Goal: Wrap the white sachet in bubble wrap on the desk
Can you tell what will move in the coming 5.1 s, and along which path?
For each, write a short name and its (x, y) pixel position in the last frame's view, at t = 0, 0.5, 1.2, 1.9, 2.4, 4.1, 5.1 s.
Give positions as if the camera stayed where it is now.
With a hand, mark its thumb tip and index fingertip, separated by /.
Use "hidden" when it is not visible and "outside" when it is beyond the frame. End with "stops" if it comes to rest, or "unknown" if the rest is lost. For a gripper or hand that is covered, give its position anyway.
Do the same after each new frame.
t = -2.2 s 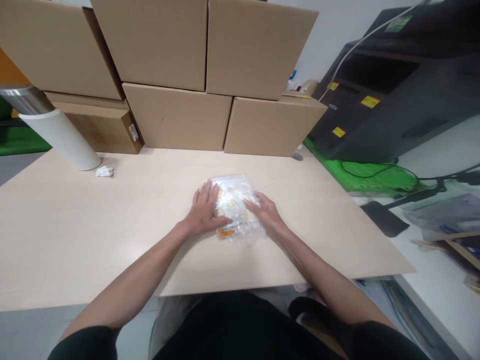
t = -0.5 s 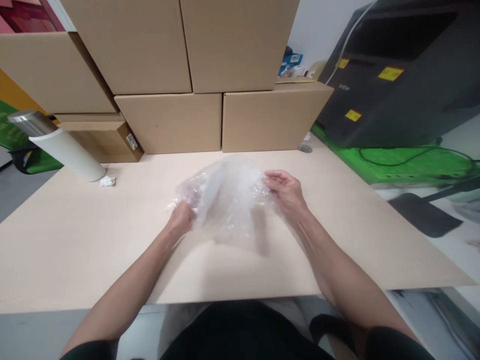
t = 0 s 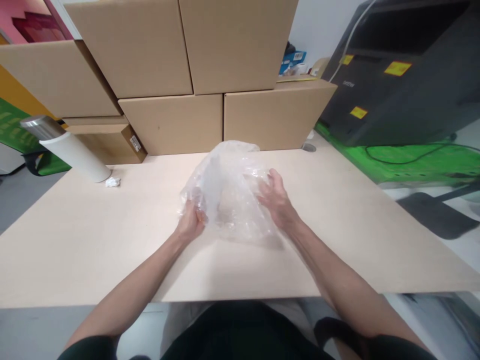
white sachet with yellow print: hidden (201, 186) (203, 200) (203, 200) (196, 211) (136, 235) (179, 225)
clear bubble wrap sheet: (231, 192) (229, 189) (235, 197) (209, 195) (216, 197) hidden (215, 208)
right hand: (258, 182)/(269, 167) (263, 180)/(283, 162) (247, 195)/(273, 161) (245, 194)/(244, 182) (213, 201)/(215, 198) (158, 226)/(160, 229) (211, 242)/(206, 248)

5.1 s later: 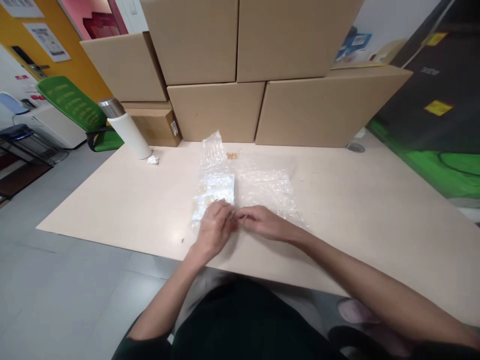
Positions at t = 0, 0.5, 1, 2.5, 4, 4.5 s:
white sachet with yellow print: (215, 195) (220, 198) (249, 185) (267, 209) (272, 187) (267, 187)
clear bubble wrap sheet: (244, 190) (253, 190) (275, 190) (261, 192) (273, 192) (268, 193)
left hand: (231, 219)/(238, 210) (206, 207)/(192, 191) (248, 205)/(241, 185) (235, 172)/(221, 156) (262, 185)/(250, 163) (256, 209)/(252, 169)
right hand: (237, 220)/(232, 224) (224, 205)/(228, 215) (247, 206)/(236, 205) (281, 202)/(270, 194) (284, 178)/(295, 161) (274, 213)/(275, 172)

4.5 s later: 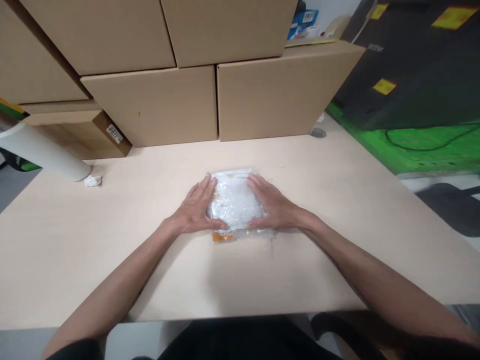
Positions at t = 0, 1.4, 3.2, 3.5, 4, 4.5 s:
white sachet with yellow print: (234, 200) (234, 200) (236, 199) (229, 201) (232, 196) (260, 211)
clear bubble wrap sheet: (237, 206) (237, 206) (253, 178) (256, 182) (261, 159) (267, 178)
left hand: (227, 228)/(217, 178) (231, 213)/(218, 170) (223, 197)/(221, 182) (211, 198)/(218, 184) (204, 200)/(213, 187) (231, 219)/(209, 180)
right hand: (246, 228)/(242, 177) (242, 227)/(241, 177) (304, 173)/(292, 146) (324, 153)/(301, 144) (285, 189)/(274, 185) (281, 166)/(285, 165)

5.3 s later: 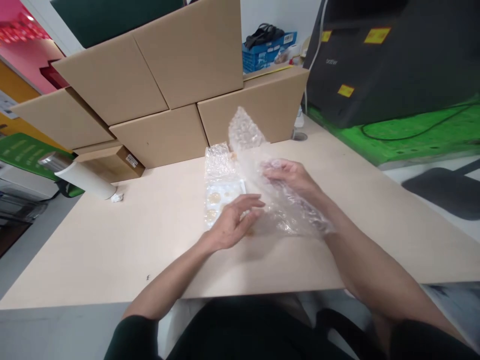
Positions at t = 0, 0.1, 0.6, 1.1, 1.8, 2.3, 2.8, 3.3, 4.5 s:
white sachet with yellow print: (223, 200) (225, 196) (221, 188) (188, 206) (172, 213) (206, 210) (206, 208) (207, 204) (251, 200)
clear bubble wrap sheet: (259, 188) (268, 185) (264, 189) (245, 191) (235, 205) (248, 201) (238, 200) (236, 200) (251, 202)
left hand: (262, 214)/(269, 208) (260, 214)/(260, 201) (221, 214)/(232, 204) (169, 218)/(165, 212) (162, 226)/(159, 230) (221, 225)/(222, 219) (230, 231)/(228, 225) (195, 216)/(190, 202) (267, 227)/(270, 206)
right hand: (262, 172)/(264, 168) (276, 164)/(279, 161) (291, 172)/(291, 168) (294, 172)/(295, 171) (285, 177)/(286, 174) (279, 179)/(281, 176) (230, 196)/(228, 192) (215, 206)/(213, 210) (241, 185)/(246, 181)

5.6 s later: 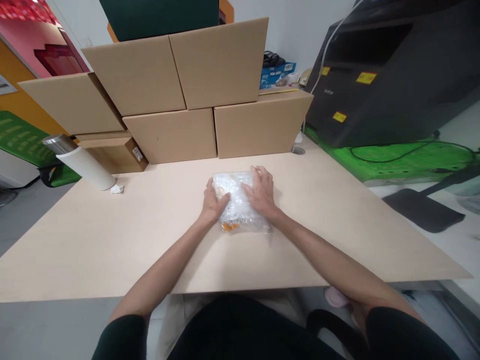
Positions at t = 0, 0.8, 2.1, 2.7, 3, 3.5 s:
right hand: (243, 184)/(248, 171) (244, 220)/(240, 183) unknown

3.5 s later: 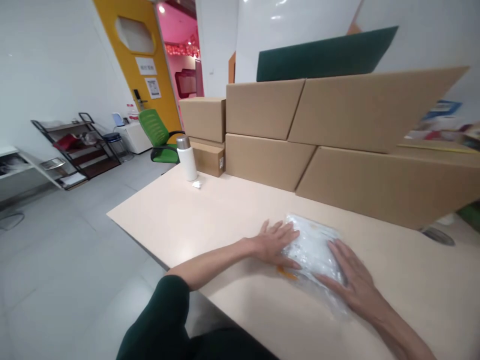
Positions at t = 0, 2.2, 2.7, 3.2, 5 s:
white sachet with yellow print: (313, 247) (272, 226) (278, 230) (278, 217) (239, 221)
clear bubble wrap sheet: (313, 256) (309, 225) (313, 233) (314, 233) (302, 237)
left hand: (303, 269)/(299, 232) (265, 217)/(269, 207) (284, 246)/(282, 214) (266, 232)/(275, 225) (226, 225)/(219, 224)
right hand: (320, 271)/(326, 243) (360, 208)/(371, 209) (356, 250)/(344, 243) (341, 258)/(349, 256) (374, 276)/(388, 263)

